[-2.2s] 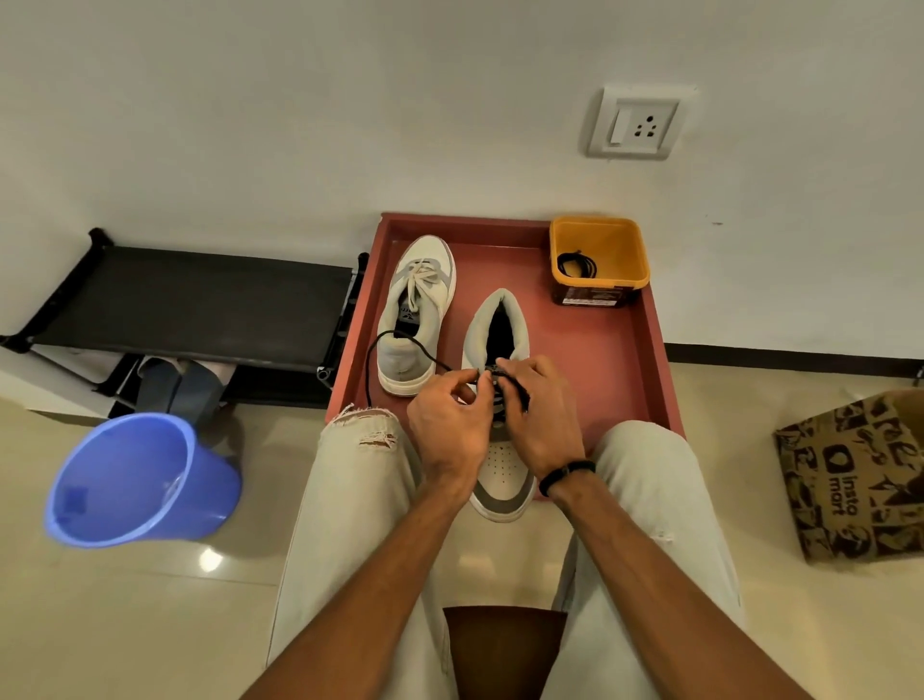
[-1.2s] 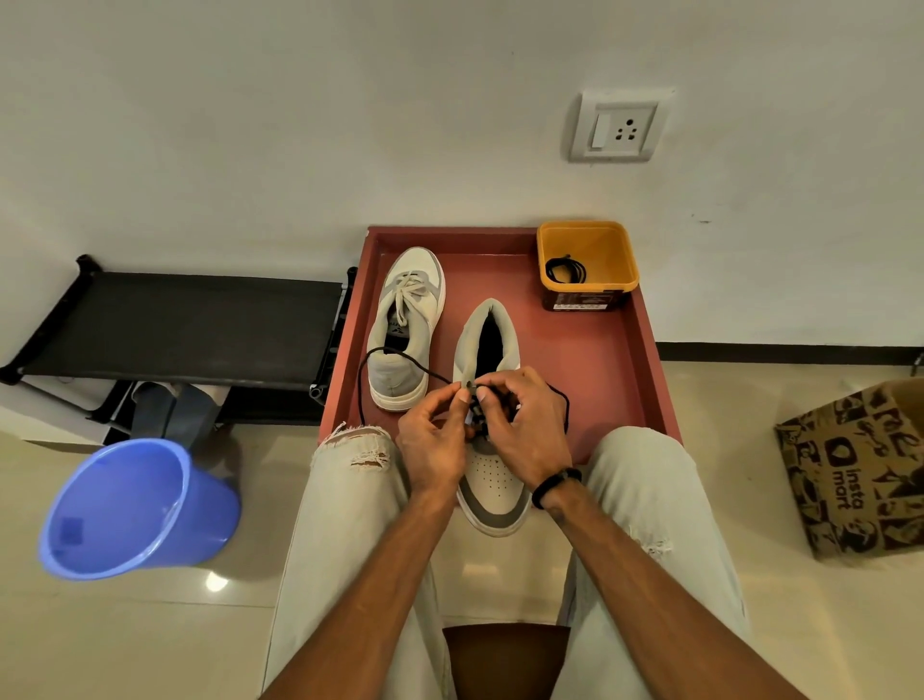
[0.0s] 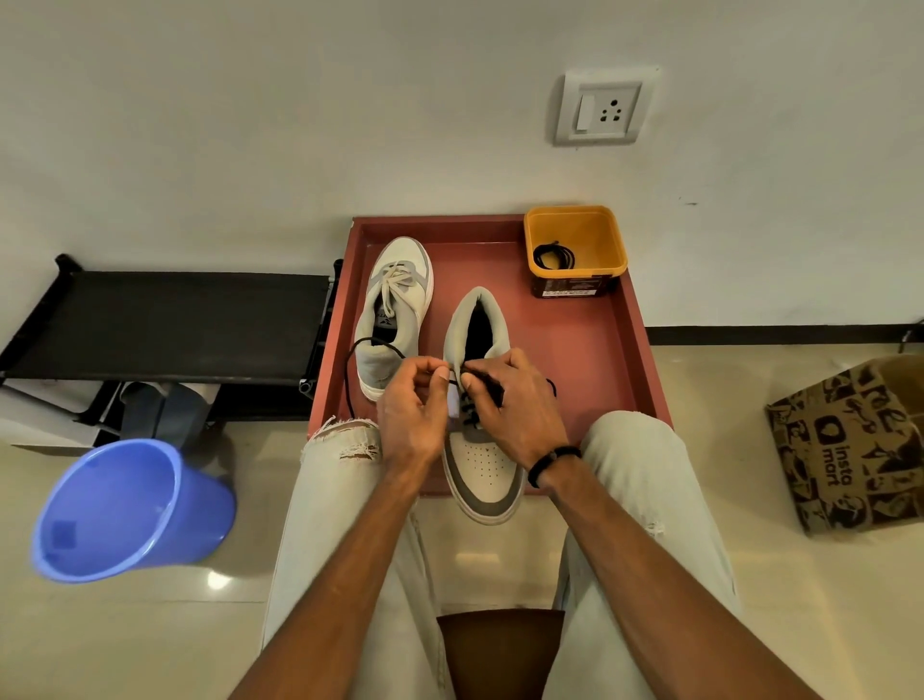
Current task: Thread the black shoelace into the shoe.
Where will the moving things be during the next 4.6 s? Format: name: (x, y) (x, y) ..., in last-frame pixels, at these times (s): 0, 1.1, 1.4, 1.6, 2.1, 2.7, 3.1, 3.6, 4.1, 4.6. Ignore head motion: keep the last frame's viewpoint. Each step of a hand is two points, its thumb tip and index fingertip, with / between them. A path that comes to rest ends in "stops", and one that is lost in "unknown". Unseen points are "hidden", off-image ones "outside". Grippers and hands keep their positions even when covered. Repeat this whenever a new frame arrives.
black shoelace: (468, 390) (479, 390) (478, 392) (477, 390) (477, 391) (478, 400) (477, 400) (477, 405) (477, 406) (480, 413)
left hand: (440, 366)/(440, 362) (444, 387)/(442, 371) (440, 373)/(438, 364) (413, 350)/(407, 343) (448, 380)/(435, 364) (423, 356)/(416, 350) (475, 418)/(492, 423) (450, 359)/(458, 358) (441, 381)/(452, 383) (498, 407)/(502, 381)
right hand: (468, 376)/(468, 364) (478, 415)/(492, 369) (478, 414)/(493, 352) (477, 413)/(492, 356) (477, 416)/(492, 353) (467, 432)/(478, 375) (498, 397)/(493, 400) (495, 401)/(487, 403) (481, 437)/(475, 424) (503, 407)/(493, 401)

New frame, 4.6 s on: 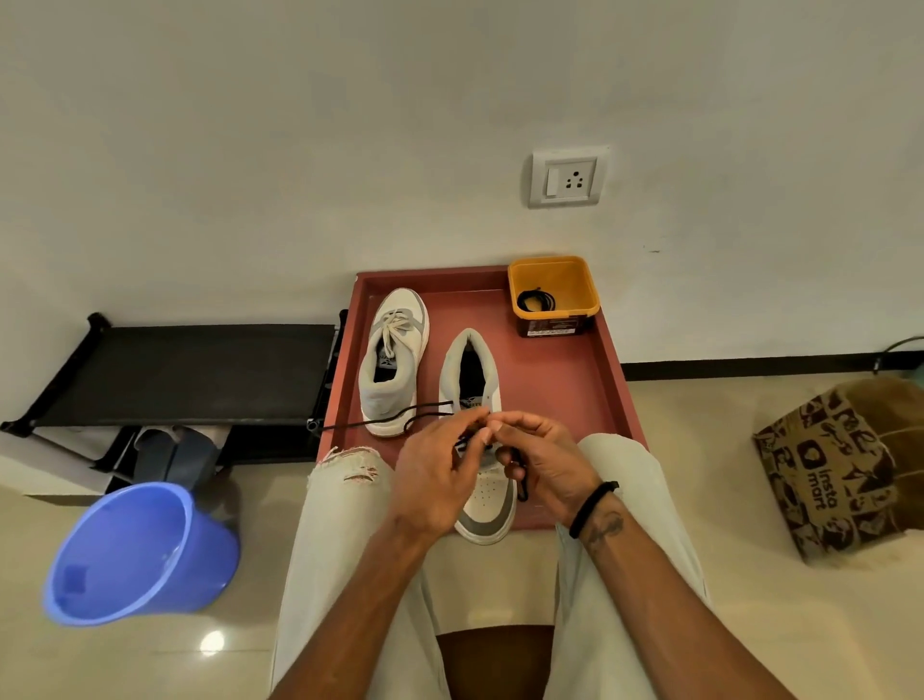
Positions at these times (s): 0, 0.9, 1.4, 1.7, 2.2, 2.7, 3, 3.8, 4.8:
left hand: (485, 429)/(487, 407) (452, 434)/(448, 417) (477, 440)/(471, 423) (486, 434)/(485, 418) (470, 396)/(467, 388) (471, 398)/(476, 396) (468, 409)/(473, 395) (470, 414)/(475, 398) (461, 416)/(449, 385)
right hand: (489, 429)/(481, 425) (506, 422)/(503, 416) (490, 437)/(477, 432) (496, 427)/(499, 413) (500, 418)/(497, 397) (501, 417)/(495, 394) (500, 418)/(494, 392) (504, 413)/(494, 389) (518, 381)/(511, 382)

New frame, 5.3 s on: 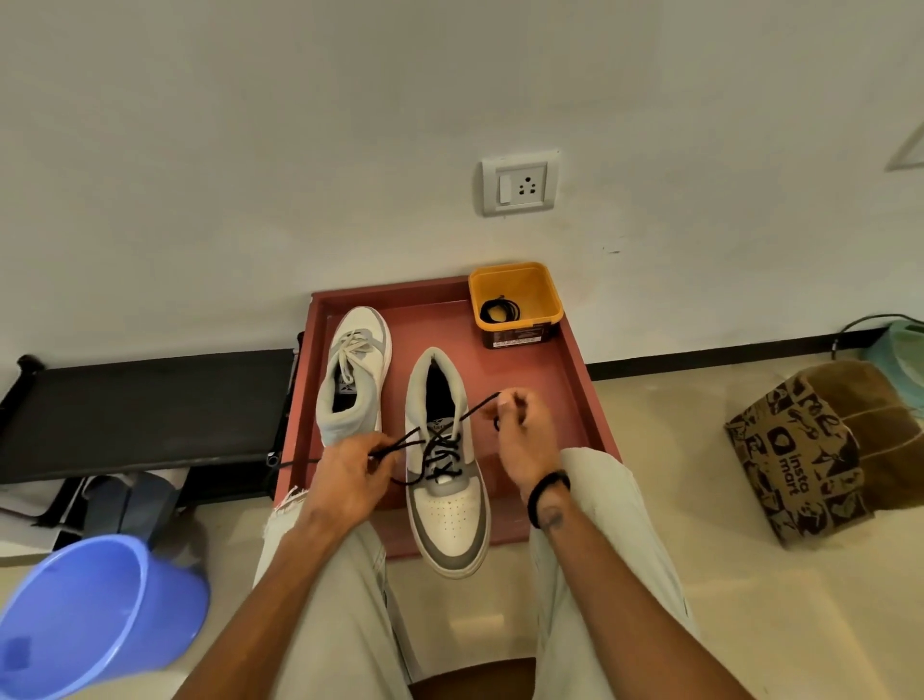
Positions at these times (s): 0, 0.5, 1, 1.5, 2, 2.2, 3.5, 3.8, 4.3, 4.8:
black shoelace: (440, 449) (436, 451) (435, 449) (434, 450) (435, 455) (435, 455) (439, 448) (441, 447) (430, 452) (410, 413)
left hand: (395, 457)/(403, 446) (378, 440)/(378, 425) (369, 435)/(363, 424) (409, 441)/(381, 404) (456, 482)/(392, 414) (458, 482)/(393, 415) (391, 431)/(407, 472) (379, 415)/(393, 419) (294, 304)/(326, 297) (325, 193)/(353, 174)
right hand: (506, 396)/(496, 402) (463, 427)/(460, 426) (529, 387)/(525, 386) (477, 376)/(477, 364) (441, 422)/(446, 420) (443, 432)/(445, 425) (489, 396)/(471, 439) (483, 388)/(471, 394) (489, 289)/(480, 293) (384, 231)/(374, 233)

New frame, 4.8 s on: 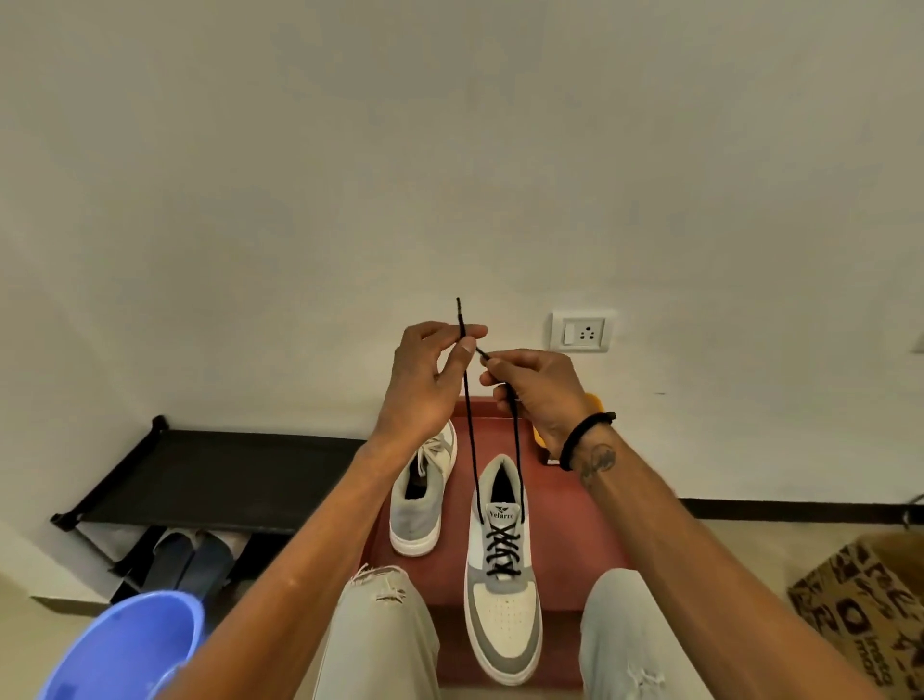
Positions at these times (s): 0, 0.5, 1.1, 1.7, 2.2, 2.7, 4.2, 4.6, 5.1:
black shoelace: (500, 498) (502, 504) (501, 522) (502, 531) (502, 553) (503, 552) (501, 538) (501, 539) (508, 534)
left hand: (465, 337)/(482, 326) (471, 379)/(497, 450) (485, 442)/(494, 447) (346, 497)/(363, 500) (459, 542)/(452, 521) (481, 563)/(477, 551) (447, 527)/(444, 525) (454, 539)/(451, 545) (502, 511)/(505, 497)
right hand: (493, 363)/(484, 363) (505, 405)/(492, 404) (502, 448)/(497, 438) (581, 494)/(576, 502) (617, 499)/(668, 497) (526, 569)/(524, 556) (571, 534)/(563, 526) (547, 528)/(551, 545) (537, 500)/(530, 503)

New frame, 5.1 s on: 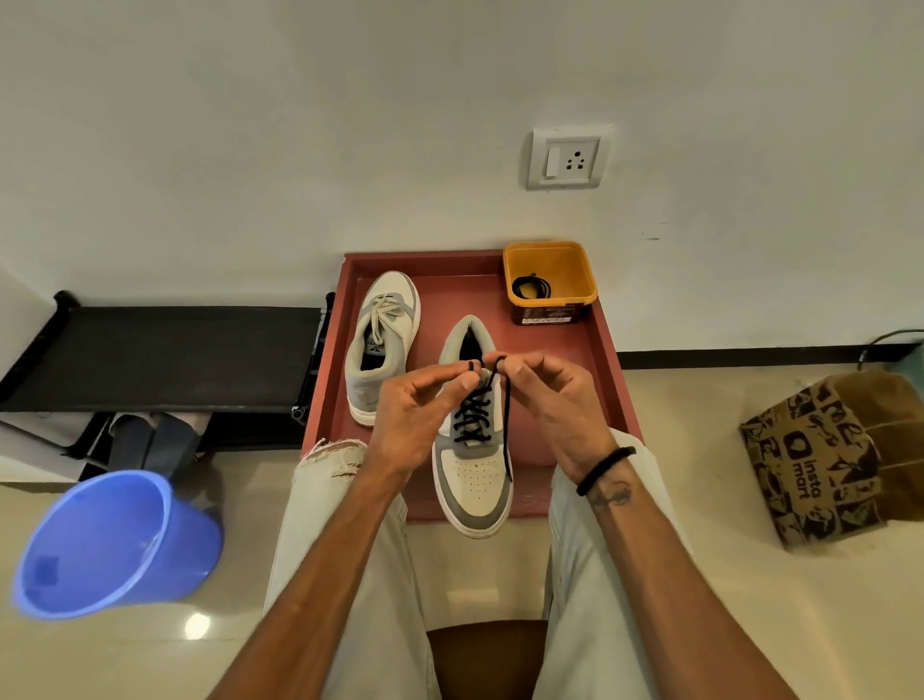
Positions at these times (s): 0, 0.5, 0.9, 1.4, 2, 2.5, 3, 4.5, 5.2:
left hand: (468, 379)/(472, 363) (469, 384)/(474, 367) (470, 386)/(468, 375) (467, 388)/(472, 374) (461, 378)/(469, 370) (461, 375)/(469, 359) (452, 383)/(457, 365) (419, 386)/(426, 379) (407, 383)/(409, 375)
right hand: (509, 365)/(501, 368) (497, 370)/(495, 359) (479, 392)/(475, 374) (489, 378)/(487, 360) (487, 391)/(479, 379) (487, 383)/(486, 374) (480, 400)/(480, 391) (522, 382)/(528, 361) (530, 387)/(522, 368)

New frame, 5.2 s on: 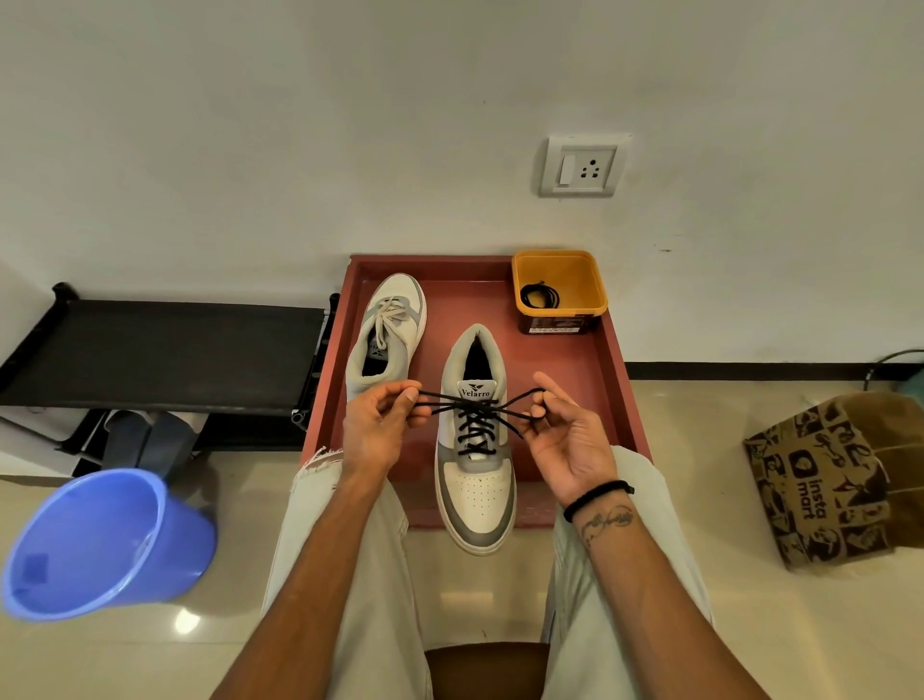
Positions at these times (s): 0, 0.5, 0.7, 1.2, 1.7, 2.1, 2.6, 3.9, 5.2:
black shoelace: (476, 417) (476, 415) (478, 417) (478, 421) (481, 421) (480, 419) (465, 417) (459, 362) (437, 351)
white and grey sneaker with black lace: (475, 440) (475, 440) (475, 440) (475, 440) (475, 440) (475, 440) (474, 441) (464, 383) (445, 376)
white and grey sneaker with white lace: (385, 345) (385, 345) (385, 345) (385, 345) (385, 345) (385, 345) (385, 345) (386, 364) (358, 342)
left hand: (412, 392)/(414, 384) (425, 375)/(432, 377) (435, 372)/(446, 376) (440, 375)/(447, 380) (468, 382)/(453, 417) (453, 380)/(441, 413) (426, 402)/(417, 376) (410, 416)/(399, 394) (370, 409)/(362, 384)
right hand: (539, 402)/(530, 381) (521, 393)/(515, 388) (532, 378)/(527, 373) (519, 382)/(512, 382) (517, 379)/(510, 381) (522, 383)/(521, 378) (470, 412)/(468, 375) (458, 341)/(458, 322) (445, 327)/(437, 320)

